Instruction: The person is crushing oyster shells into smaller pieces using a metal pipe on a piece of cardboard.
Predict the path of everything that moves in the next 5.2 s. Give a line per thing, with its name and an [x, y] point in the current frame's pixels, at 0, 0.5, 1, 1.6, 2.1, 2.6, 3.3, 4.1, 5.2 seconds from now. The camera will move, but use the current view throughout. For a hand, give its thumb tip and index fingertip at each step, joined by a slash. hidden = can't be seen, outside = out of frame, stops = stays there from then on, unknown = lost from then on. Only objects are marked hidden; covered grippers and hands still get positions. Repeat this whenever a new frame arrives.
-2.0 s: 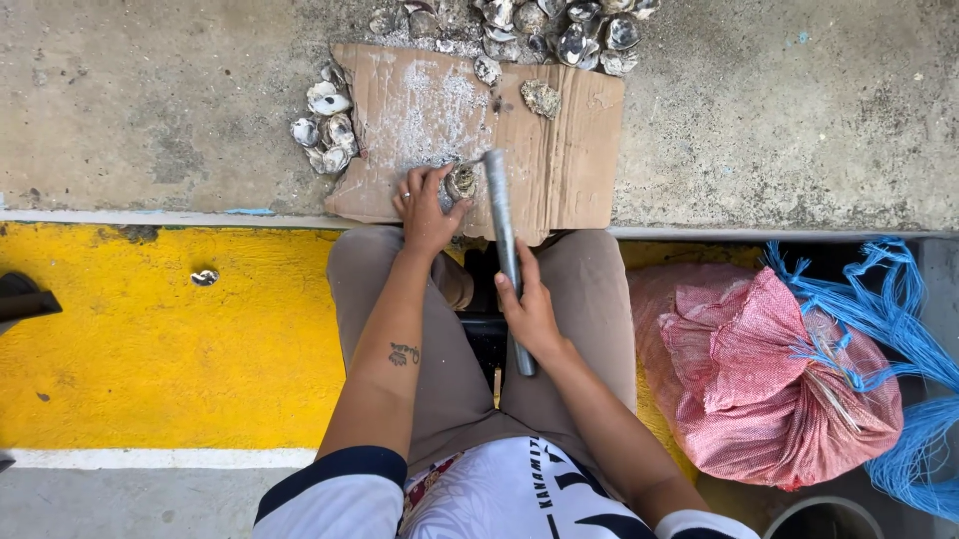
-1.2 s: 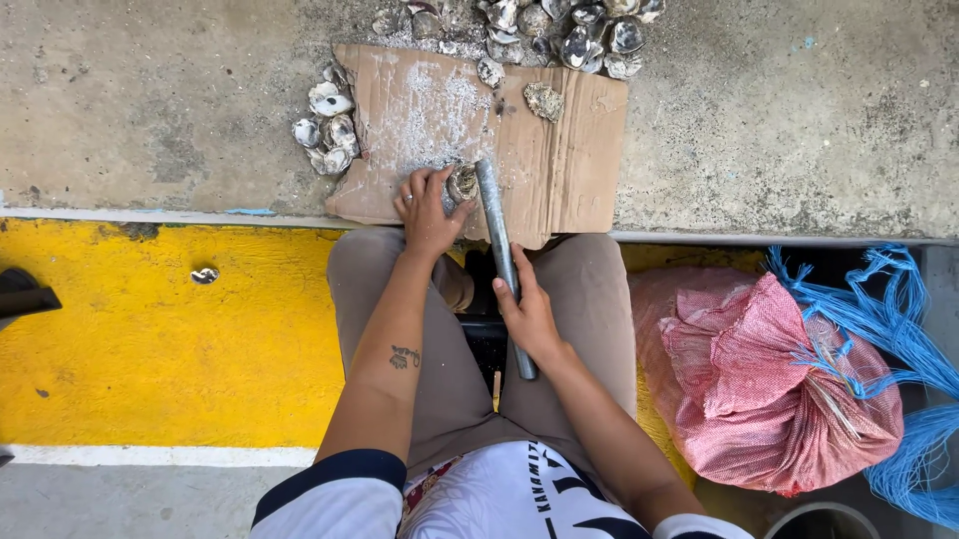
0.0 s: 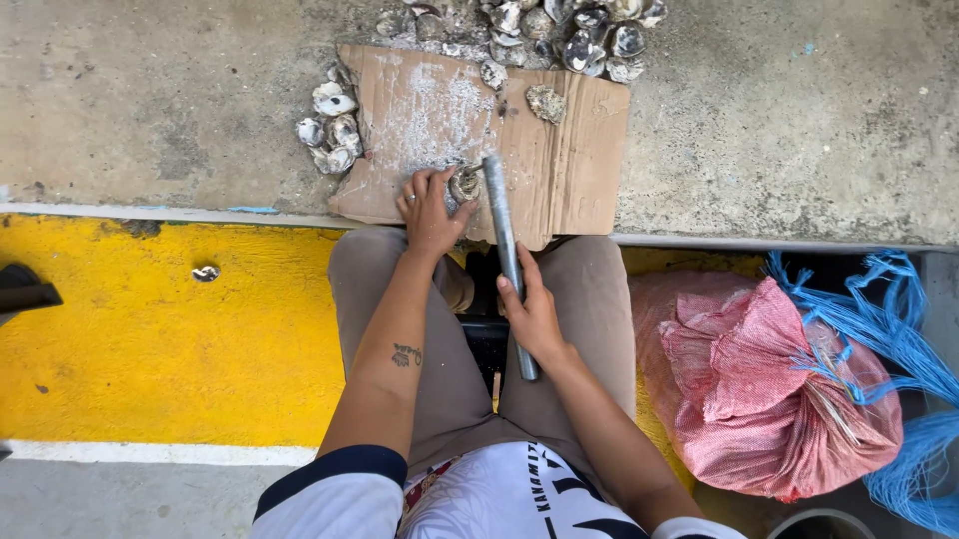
metal pipe with a spike: [511, 268] [523, 263] [536, 262] [541, 264] [536, 259] [543, 255] [541, 258] [542, 260] [529, 270]
oyster shell with white interior: [465, 184] [464, 186] [449, 167] hidden hidden hidden hidden hidden hidden
rough beige oyster shell: [545, 103] [545, 103] [545, 103] [545, 103] [545, 103] [550, 98] [539, 106] [514, 78] [459, 187]
left hand: [475, 208]/[450, 170] [473, 209]/[451, 170] [425, 177]/[449, 165] outside [447, 95]/[439, 74] [562, 121]/[565, 87] [545, 126]/[525, 86] [526, 105]/[505, 76] [459, 207]/[457, 173]
right hand: [501, 279]/[522, 243] [514, 271]/[535, 240] [529, 263]/[547, 239] [527, 267]/[548, 241] [523, 260]/[542, 235] [530, 257]/[548, 232] [529, 261]/[548, 233] [526, 265]/[551, 234] [518, 282]/[536, 245]

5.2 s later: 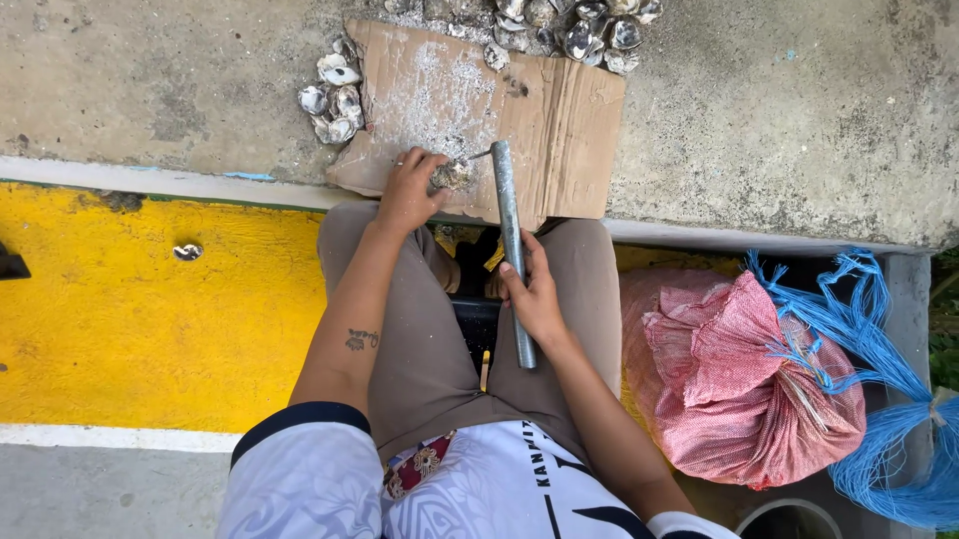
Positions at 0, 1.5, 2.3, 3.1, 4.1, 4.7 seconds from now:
rough beige oyster shell: [445, 175] [457, 176] [455, 177] [457, 178] [465, 178] [272, 95]
left hand: [445, 194]/[444, 160] [465, 193]/[454, 167] [464, 193]/[452, 168] [464, 192]/[453, 169] [465, 200]/[471, 173] [277, 97]/[265, 81]

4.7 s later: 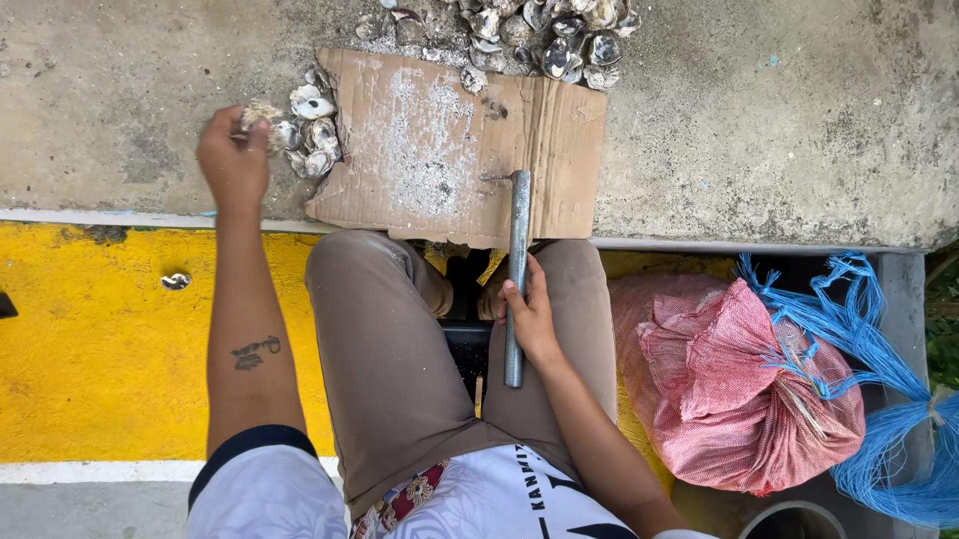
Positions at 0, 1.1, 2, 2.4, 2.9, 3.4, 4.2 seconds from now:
metal pipe with a spike: [517, 279] [520, 260] [525, 284] [523, 280] [500, 286] stops
rough beige oyster shell: [259, 120] [279, 125] stops
small gray-white oyster shell: hidden [482, 10] [474, 162] [437, 193] [444, 180] stops
left hand: [263, 125]/[251, 109] [488, 22]/[486, 11] [474, 169]/[467, 146] [423, 204]/[432, 191] [427, 204]/[409, 180] [434, 199]/[426, 176] [444, 205]/[431, 174]
right hand: [506, 281]/[524, 253] [511, 263]/[526, 240] [515, 286]/[533, 257] [513, 292]/[530, 255] [489, 304]/[509, 261] stops

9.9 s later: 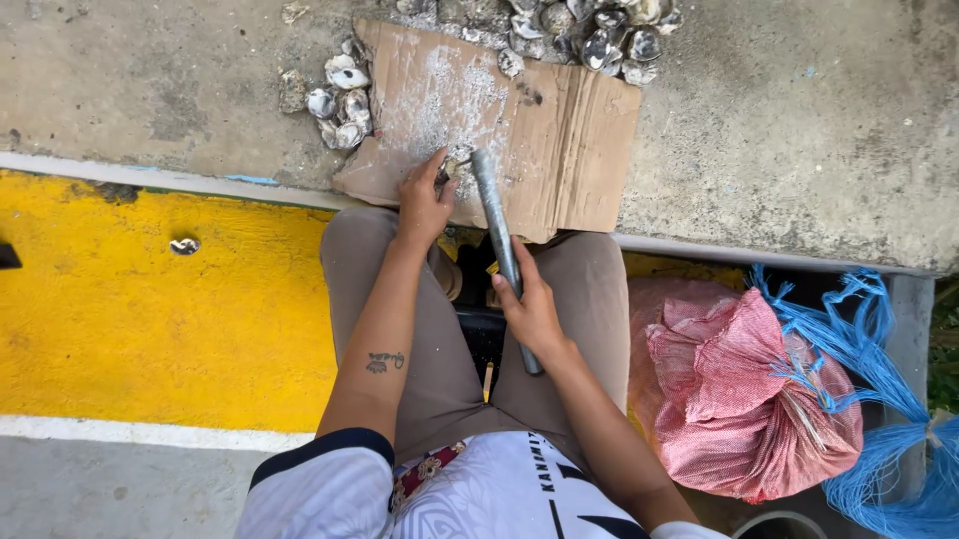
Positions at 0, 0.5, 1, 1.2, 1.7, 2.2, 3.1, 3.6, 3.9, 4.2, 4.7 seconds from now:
metal pipe with a spike: [506, 260] [505, 259] [505, 260] [505, 261] [507, 262] [506, 259] [507, 259] [529, 259] [537, 266] [538, 269] [530, 266]
small gray-white oyster shell: [454, 160] [454, 159] [453, 159] [453, 161] [454, 162] [451, 162] [453, 162] [453, 172] [456, 186] hidden hidden
left hand: [452, 183]/[443, 147] [452, 181]/[443, 144] [450, 183]/[441, 147] [451, 184]/[441, 146] [450, 184]/[441, 147] [451, 184]/[441, 147] [450, 183]/[442, 148] [454, 183]/[448, 150] [460, 200]/[463, 174] [92, 4]/outside [316, 127]/[309, 98]
right hand: [497, 276]/[518, 236] [494, 275]/[516, 235] [495, 275]/[514, 236] [494, 278]/[515, 239] [497, 276]/[519, 237] [496, 276]/[516, 236] [497, 276]/[519, 235] [517, 269]/[540, 237] [525, 267]/[546, 239] [528, 272]/[549, 244] [518, 269]/[540, 240]

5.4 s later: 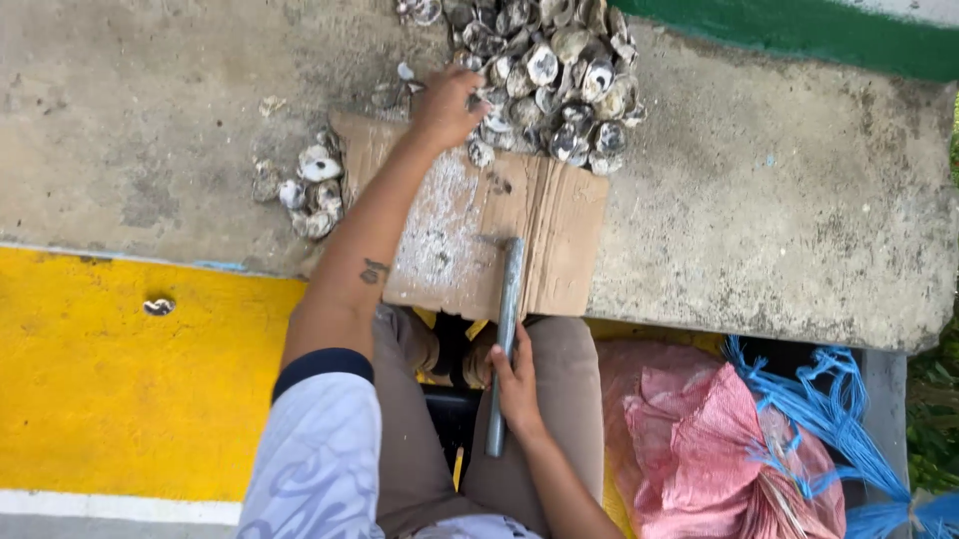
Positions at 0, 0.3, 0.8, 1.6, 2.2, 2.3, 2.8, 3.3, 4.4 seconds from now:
metal pipe with a spike: [505, 346] [504, 337] [499, 338] [509, 355] [493, 364] [489, 370] [485, 366] [495, 358] [494, 377]
white oyster shell with dark spot: [542, 64] [537, 62] [526, 119] [441, 261] stops
left hand: [485, 108]/[478, 91] [541, 71]/[525, 42] [506, 120]/[509, 119] [434, 267]/[426, 247] [444, 276]/[425, 244] [444, 278]/[427, 247] [444, 279]/[428, 251] [444, 279]/[428, 250] [436, 269]/[425, 253]
right hand: [495, 347]/[514, 318] [497, 338]/[513, 311] [490, 338]/[509, 310] [498, 364]/[518, 327] [483, 383]/[508, 339] [477, 384]/[500, 342] [474, 382]/[498, 337] [483, 381]/[512, 336] [478, 390]/[501, 344]

